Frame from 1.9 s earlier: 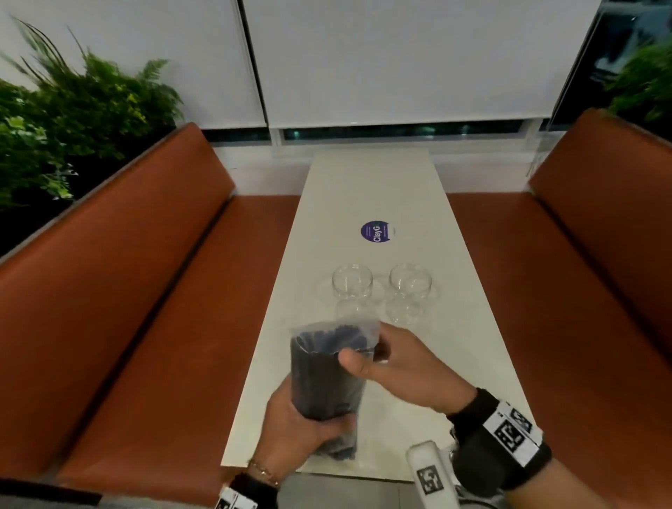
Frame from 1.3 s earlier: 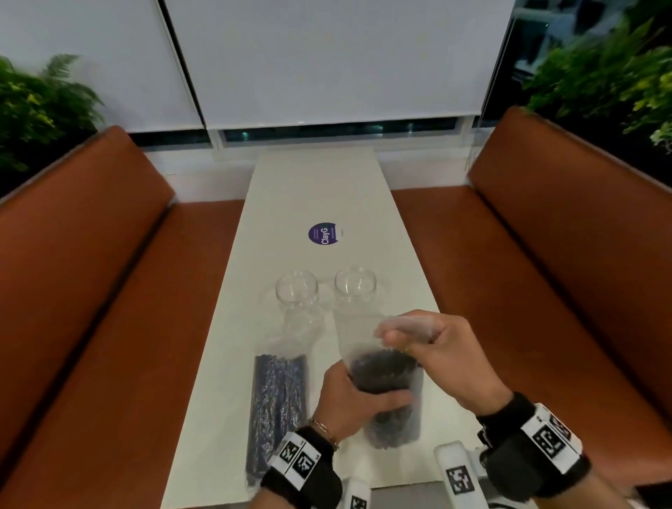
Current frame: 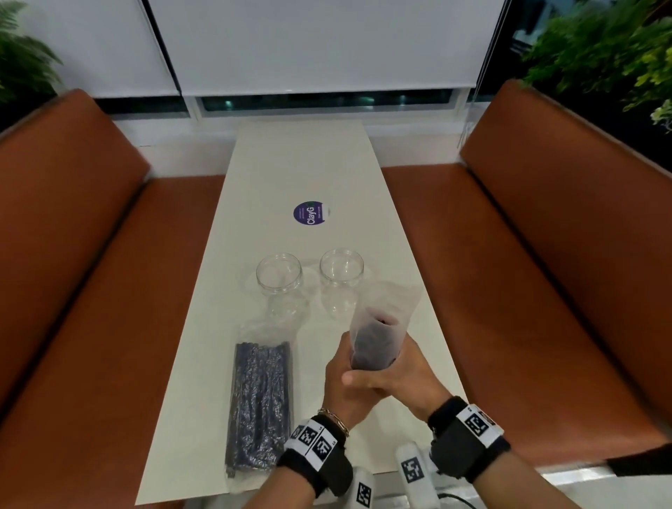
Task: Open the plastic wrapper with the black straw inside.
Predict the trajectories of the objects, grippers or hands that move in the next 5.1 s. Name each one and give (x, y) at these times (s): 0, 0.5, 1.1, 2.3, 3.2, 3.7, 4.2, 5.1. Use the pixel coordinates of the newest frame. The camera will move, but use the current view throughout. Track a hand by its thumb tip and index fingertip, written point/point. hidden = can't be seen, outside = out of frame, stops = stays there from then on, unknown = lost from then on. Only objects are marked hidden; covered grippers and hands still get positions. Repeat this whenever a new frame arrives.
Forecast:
bundle of thin black straws: (376, 346) (378, 359) (376, 364) (293, 261) (337, 303) (334, 291) (337, 284) (350, 295)
narrow clear plastic wrapper: (379, 336) (378, 358) (374, 376) (293, 259) (338, 298) (327, 276) (332, 265) (247, 199)
transparent glass cup: (341, 281) (341, 281) (341, 281) (337, 277) (354, 322) (351, 328) (345, 321) (346, 318)
left hand: (394, 375)/(379, 343) (385, 417)/(355, 334) (393, 396)/(374, 359) (282, 304)/(272, 267) (307, 322)/(320, 287) (287, 276)/(288, 246) (307, 240)/(299, 263) (147, 134)/(154, 184)
right hand: (347, 383)/(360, 322) (349, 388)/(360, 361) (360, 415)/(366, 358) (324, 288)/(343, 237) (336, 342)/(341, 288) (338, 333)/(346, 298) (328, 331)/(345, 298) (330, 313)/(354, 275)

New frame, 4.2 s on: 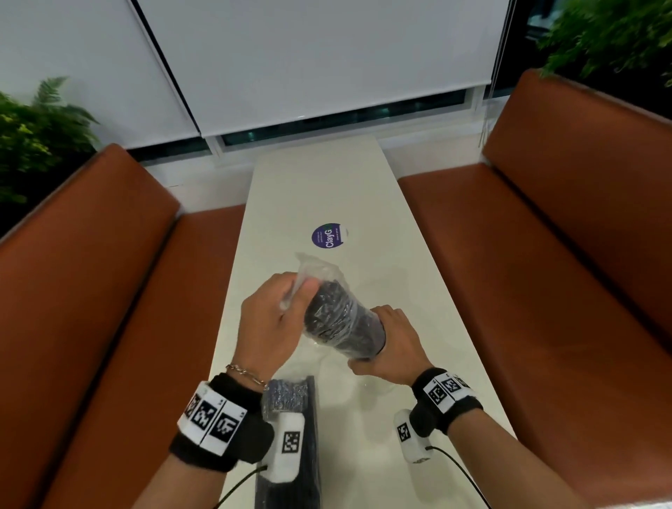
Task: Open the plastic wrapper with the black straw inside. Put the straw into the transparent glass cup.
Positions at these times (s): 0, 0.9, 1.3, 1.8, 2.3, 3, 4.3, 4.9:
bundle of thin black straws: (349, 324) (370, 326) (367, 306) stops
narrow clear plastic wrapper: (336, 312) (235, 259) (211, 394) (267, 467) (242, 480) (210, 483) hidden (193, 492)
bundle of thick black straws: (291, 446) (291, 446) (291, 446) (291, 446) (291, 446) (291, 446) (315, 463) (348, 431)
wide clear zip bag: (291, 442) (291, 442) (291, 442) (291, 442) (291, 442) (291, 442) (311, 438) (330, 417)
transparent glass cup: (369, 352) (370, 348) (368, 330) stops
left hand: (315, 279)/(307, 305) (136, 206)/(154, 246) (96, 433)/(123, 422) (220, 470)/(232, 473) (150, 460)/(175, 495) (228, 486)/(222, 498) (294, 430)/(308, 395) (258, 400)/(245, 391)
right hand: (350, 366)/(365, 330) (350, 347)/(374, 303) (369, 347)/(421, 293) (330, 401)/(335, 406) (325, 374)/(324, 392) (237, 376)/(237, 394) (308, 419)/(308, 354) (385, 388)/(391, 381)

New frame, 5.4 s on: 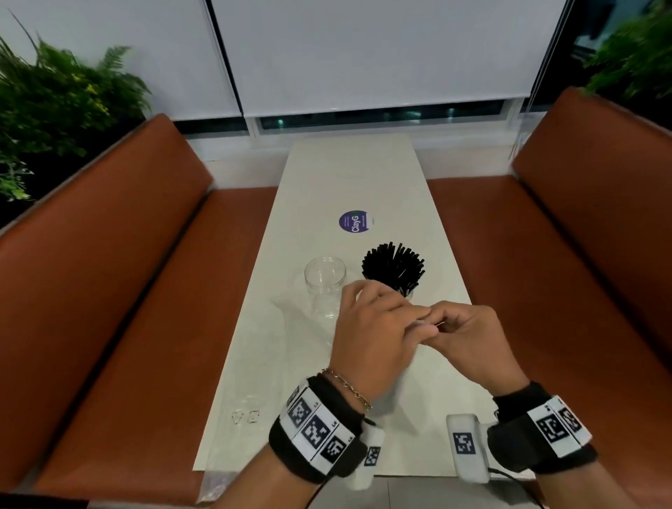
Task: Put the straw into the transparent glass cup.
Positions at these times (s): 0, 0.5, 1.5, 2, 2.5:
bundle of thick black straws: (371, 372) (373, 372) (368, 349) (363, 363) (370, 370)
wide clear zip bag: (394, 390) (372, 362) (363, 349) (359, 363) (362, 372)
left hand: (437, 329)/(425, 318) (332, 316)/(328, 322) (396, 395)/(376, 349) (389, 399)/(373, 373) (394, 398)/(371, 374)
right hand: (411, 334)/(416, 330) (410, 336)/(419, 333) (358, 370)/(363, 345) (362, 408)/(359, 356) (389, 376)/(386, 331)

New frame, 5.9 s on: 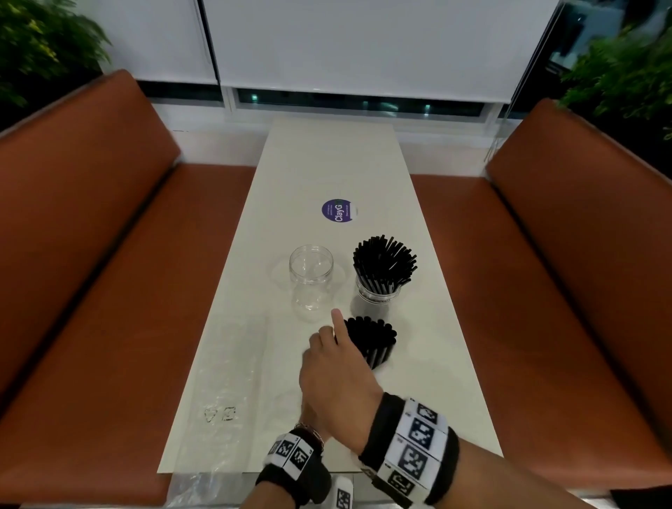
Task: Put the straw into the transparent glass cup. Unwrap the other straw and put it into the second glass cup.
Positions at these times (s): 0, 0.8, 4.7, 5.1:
bundle of thick black straws: (370, 346) (133, 329) (311, 269) (311, 269)
wide clear zip bag: hidden (148, 358) (134, 310) (206, 364)
transparent glass cup: (312, 280) (310, 289) (313, 294) (313, 294)
left hand: (354, 327)/(295, 298) (207, 365)/(183, 353) unknown
right hand: (320, 369)/(327, 358) (325, 297)/(312, 281) (265, 308)/(251, 319) (308, 344)/(303, 361)

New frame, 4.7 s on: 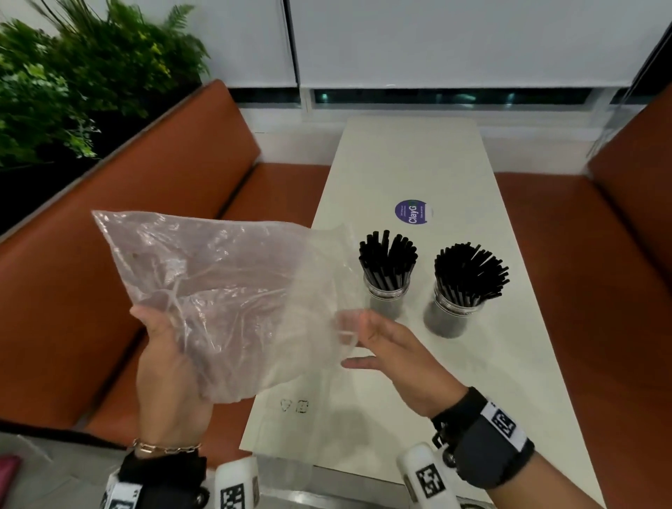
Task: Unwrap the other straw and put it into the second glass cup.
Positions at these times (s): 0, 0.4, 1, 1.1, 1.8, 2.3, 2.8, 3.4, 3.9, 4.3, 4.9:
wide clear zip bag: (236, 304) (292, 358) (372, 403) (371, 405) (371, 398) (382, 401) (383, 407) (387, 430) (348, 411) (319, 402) (329, 385)
right hand: (352, 313)/(335, 322) (395, 356)/(387, 372) (441, 390)/(431, 400) (444, 394)/(433, 404) (454, 397)/(446, 411) (443, 355)/(465, 357) (461, 359)/(450, 368) (454, 434)/(448, 408) (432, 376)/(421, 376) (363, 341)/(351, 345) (369, 314)/(417, 266)

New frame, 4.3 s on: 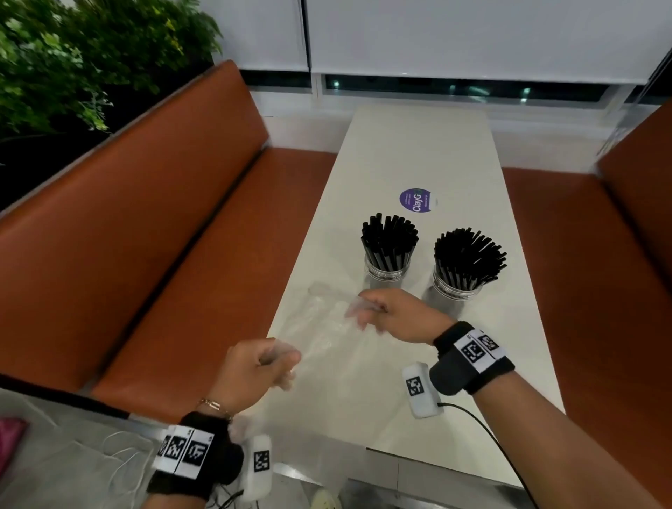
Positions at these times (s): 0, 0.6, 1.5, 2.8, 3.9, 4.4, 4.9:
bundle of thin black straws: (463, 271) (463, 271) (463, 271) (463, 271) (463, 271) (457, 254) (457, 255)
bundle of thick black straws: (387, 253) (387, 253) (379, 238) (378, 237) (389, 245) stops
wide clear zip bag: (315, 373) (326, 358) stops
transparent glass cup: (449, 296) (449, 296) hidden hidden (452, 293) (456, 288) (460, 283)
left hand: (300, 356)/(295, 349) (334, 314)/(305, 285) (401, 281)/(387, 257) (404, 283)/(374, 244) (475, 317)/(434, 265) (460, 262)/(452, 253) (478, 296)/(442, 263)
right hand: (361, 315)/(349, 319) (368, 289)/(417, 247) (359, 237)/(377, 209) (357, 234)/(365, 212) (465, 296)/(495, 237) (426, 263)/(478, 219) (442, 261)/(439, 233)

